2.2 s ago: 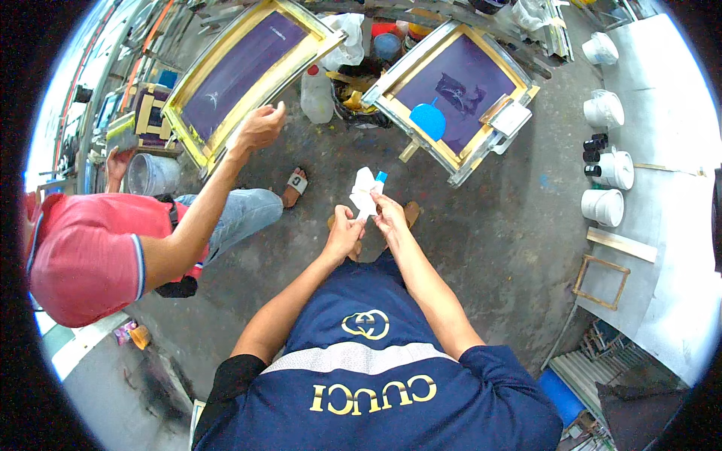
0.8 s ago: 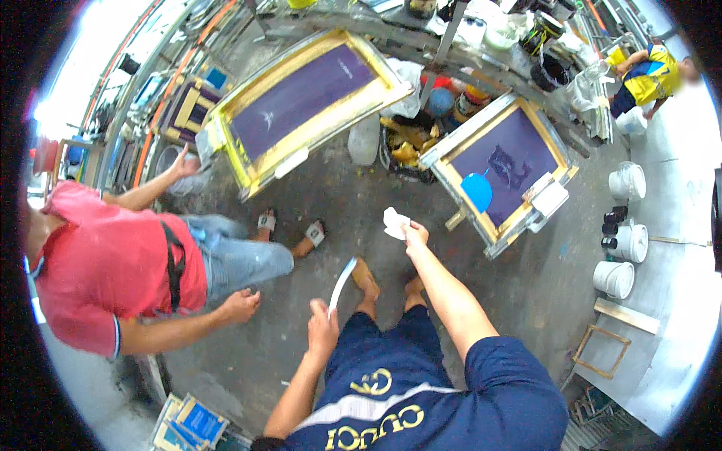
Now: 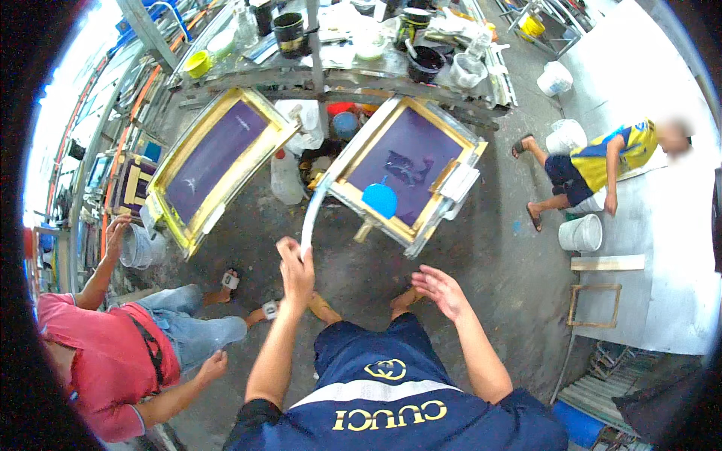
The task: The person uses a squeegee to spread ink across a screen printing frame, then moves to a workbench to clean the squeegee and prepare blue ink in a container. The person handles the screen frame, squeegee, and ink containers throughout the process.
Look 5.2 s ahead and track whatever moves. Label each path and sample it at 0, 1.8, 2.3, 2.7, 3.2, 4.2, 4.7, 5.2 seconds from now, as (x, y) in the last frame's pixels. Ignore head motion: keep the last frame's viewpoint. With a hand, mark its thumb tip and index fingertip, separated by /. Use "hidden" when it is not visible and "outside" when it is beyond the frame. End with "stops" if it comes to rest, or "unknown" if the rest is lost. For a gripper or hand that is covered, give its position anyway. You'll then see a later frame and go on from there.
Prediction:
left hand: (306, 249)/(293, 240) outside (352, 13)/(330, 7) (446, 270)/(450, 272) (484, 365)/(478, 368) (229, 402)/(227, 399) (169, 352)/(170, 353) (137, 212)/(137, 212)
right hand: (429, 275)/(421, 267) (565, 208)/(565, 209) (562, 194)/(560, 194) (537, 175)/(529, 173) (442, 301)/(438, 295) (195, 345)/(199, 339) (173, 301)/(180, 297) (208, 285)/(209, 292)

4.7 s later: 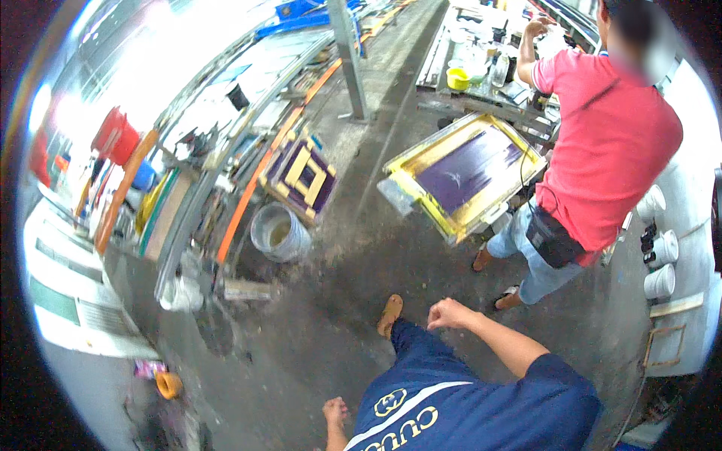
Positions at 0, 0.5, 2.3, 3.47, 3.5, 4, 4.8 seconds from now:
rectangular metal solvent can: hidden hidden (433, 133) (568, 408) (571, 406) (613, 354) (608, 227)
small thin wooden pick: hidden hidden hidden (573, 434) (577, 432) (646, 376) (622, 344)
left hand: (339, 397)/(340, 399) (315, 220)/(315, 220) (422, 128)/(443, 101) (555, 414)/(580, 396) (559, 412)/(583, 393) (619, 351)/(615, 337) (612, 237)/(602, 224)
right hand: (427, 327)/(433, 321) (434, 311)/(432, 319) (288, 328)/(287, 325) (568, 441)/(573, 442) (574, 439)/(578, 439) (647, 379)/(649, 377) (623, 343)/(622, 346)

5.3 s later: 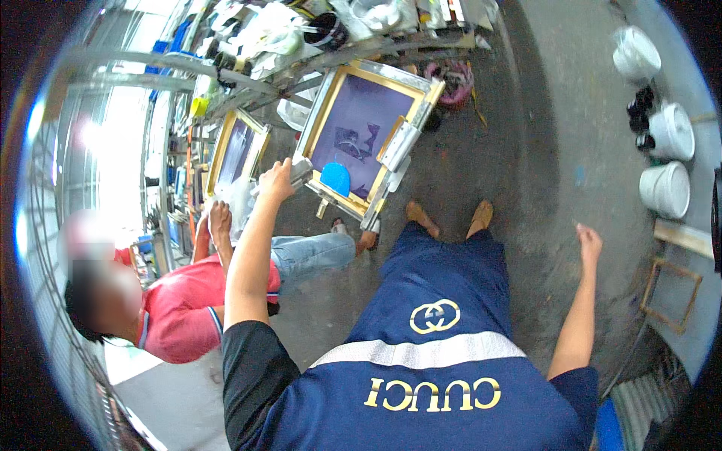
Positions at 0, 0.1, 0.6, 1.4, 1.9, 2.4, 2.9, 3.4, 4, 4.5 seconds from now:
rectangular metal solvent can: (296, 174) (289, 181) (284, 171) (277, 175) (280, 175) (278, 171) (278, 169) (285, 180) (289, 200) (302, 203)
small thin wooden pick: (578, 225) (569, 210) (552, 252) (549, 243) (548, 248) (548, 254) (551, 254) (554, 252) (458, 152) (307, 181)
left hand: (293, 187)/(286, 168) (290, 190)/(283, 169) (277, 182)/(276, 162) (268, 190)/(269, 164) (269, 190)/(269, 166) (273, 188)/(271, 163) (276, 190)/(268, 164) (280, 196)/(276, 177) (296, 210)/(278, 203) (311, 215)/(293, 210)
right hand: (578, 228)/(578, 230) (575, 214)/(575, 217) (556, 251)/(554, 256) (553, 242)/(551, 250) (553, 249)/(550, 256) (553, 254)/(550, 261) (556, 255)/(553, 262) (558, 252)/(556, 258) (468, 155)/(470, 153) (311, 176)/(316, 172)

